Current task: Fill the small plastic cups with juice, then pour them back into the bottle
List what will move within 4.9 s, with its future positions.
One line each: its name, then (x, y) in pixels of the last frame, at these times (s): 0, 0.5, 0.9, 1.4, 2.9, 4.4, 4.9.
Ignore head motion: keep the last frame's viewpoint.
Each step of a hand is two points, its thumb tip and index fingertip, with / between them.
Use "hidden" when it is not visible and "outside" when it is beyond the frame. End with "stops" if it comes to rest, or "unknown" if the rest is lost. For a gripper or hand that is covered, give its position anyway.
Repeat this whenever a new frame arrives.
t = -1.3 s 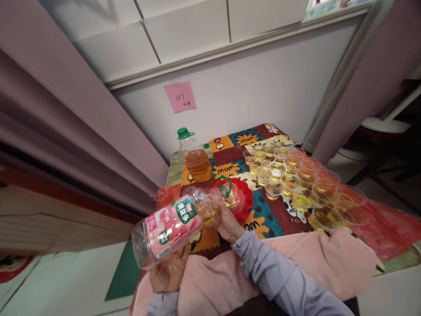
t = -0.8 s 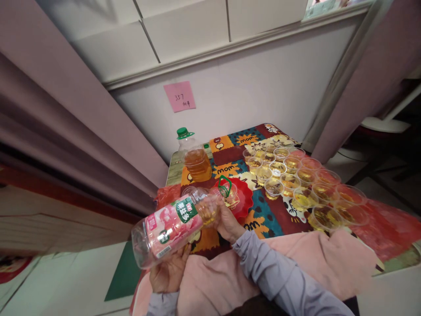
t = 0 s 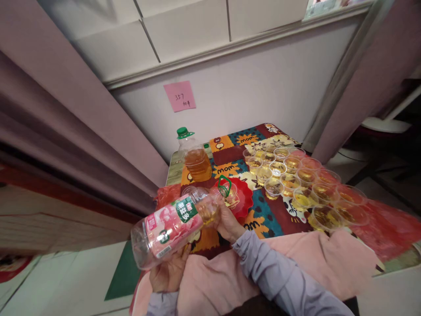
clear juice bottle with pink label: (176, 226) (176, 226) (176, 226) (176, 225) (176, 226) (184, 230) (178, 233)
left hand: (151, 253)/(163, 233) (151, 252)/(162, 233) (151, 253)/(163, 232) (150, 253)/(162, 232) (151, 253)/(162, 232) (192, 259)/(150, 240) unknown
right hand: (217, 196)/(205, 200) (216, 195)/(204, 201) (217, 196)/(203, 203) (217, 196)/(205, 202) (217, 196)/(203, 203) (195, 219)/(200, 199) unknown

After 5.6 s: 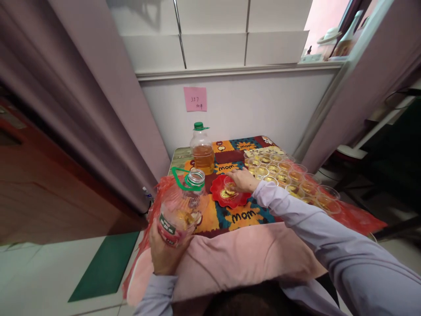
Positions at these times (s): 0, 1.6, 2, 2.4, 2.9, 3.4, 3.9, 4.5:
small clear plastic cup: (230, 184) (281, 197) stops
small clear plastic cup: (196, 181) (196, 181) (196, 181) (196, 181) (196, 181) (196, 183) (197, 185) (228, 182)
right hand: (230, 188)/(226, 176) (279, 201)/(273, 179) (279, 200)/(274, 182) (232, 191)/(229, 187) (195, 186)/(195, 187) unknown

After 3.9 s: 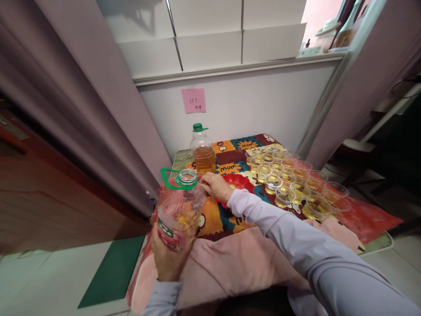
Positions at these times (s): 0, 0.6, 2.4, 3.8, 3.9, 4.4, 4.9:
clear juice bottle with pink label: (179, 213) (179, 213) (186, 208) (186, 203) stops
small clear plastic cup: (198, 187) (230, 183) (235, 185) stops
right hand: (201, 185)/(201, 186) (233, 180)/(231, 181) (208, 185)/(206, 178) (219, 177)/(210, 178) (218, 177)/(210, 178) (222, 176)/(212, 181) (223, 176)/(211, 182)

